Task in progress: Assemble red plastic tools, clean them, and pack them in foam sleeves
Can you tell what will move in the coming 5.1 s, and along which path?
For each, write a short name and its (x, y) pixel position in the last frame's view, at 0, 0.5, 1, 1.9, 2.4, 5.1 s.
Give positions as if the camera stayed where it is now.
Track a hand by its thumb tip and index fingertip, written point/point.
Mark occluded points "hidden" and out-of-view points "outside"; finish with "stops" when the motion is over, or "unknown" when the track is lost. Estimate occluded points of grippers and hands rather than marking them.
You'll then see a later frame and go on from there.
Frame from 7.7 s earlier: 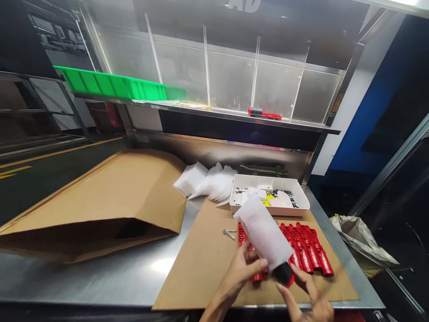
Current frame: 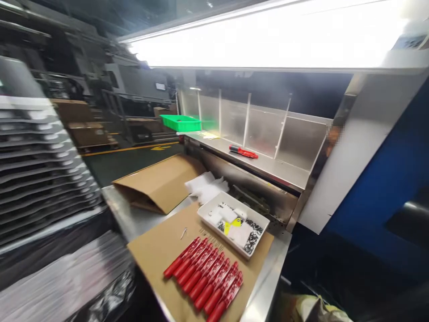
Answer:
red tool with black grip: hidden hidden (173, 275) outside outside outside
metal nail clipper: (184, 233) (184, 233) (184, 233) (184, 233) (184, 233) (172, 249)

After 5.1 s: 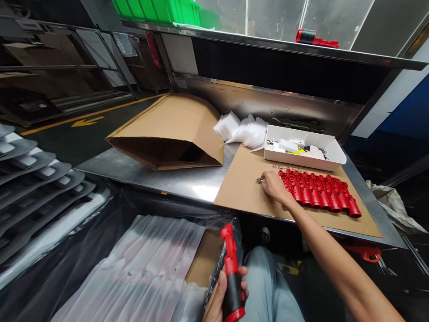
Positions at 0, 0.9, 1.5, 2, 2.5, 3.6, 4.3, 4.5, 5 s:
red tool with black grip: (231, 273) (300, 301) (306, 307) (310, 308) (311, 308) (314, 301) (311, 298) stops
metal nail clipper: (259, 181) outside outside outside outside outside outside outside outside
left hand: (225, 272)/(234, 264) (293, 297)/(288, 263) (301, 303)/(293, 270) (305, 304)/(295, 270) (306, 302)/(299, 270) (308, 294)/(306, 266) (301, 290)/(305, 264) (301, 292)/(305, 264) (304, 292)/(304, 264)
right hand: (257, 181)/(259, 180) outside outside outside outside outside outside outside outside

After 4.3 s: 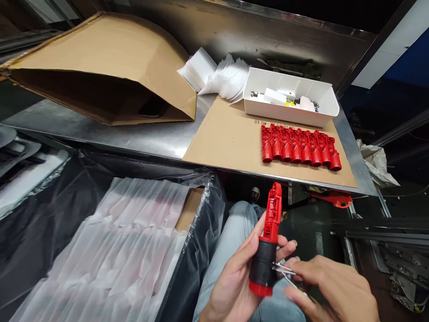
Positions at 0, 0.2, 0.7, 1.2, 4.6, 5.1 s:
metal nail clipper: (287, 274) (285, 273) (286, 276) (287, 270) (246, 120) (246, 120)
white cleaning pad: (307, 104) (307, 104) (307, 104) (307, 104) (301, 114) (326, 102)
right hand: (288, 293)/(288, 277) (285, 289)/(287, 275) (286, 286)/(287, 279) (291, 287)/(287, 271) (291, 94)/(299, 91) (333, 76)/(310, 87)

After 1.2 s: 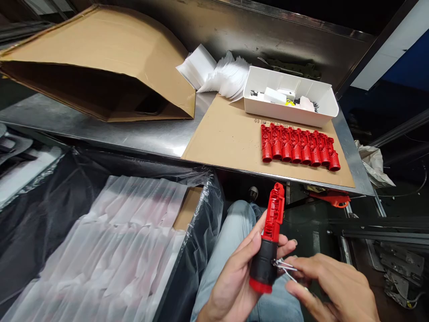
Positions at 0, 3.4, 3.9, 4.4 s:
metal nail clipper: (287, 269) (246, 119) stops
white cleaning pad: (306, 104) (300, 111) (325, 99) (267, 185)
right hand: (292, 286)/(288, 270) (292, 94)/(300, 92) (333, 77)/(310, 88) (264, 216)/(254, 192)

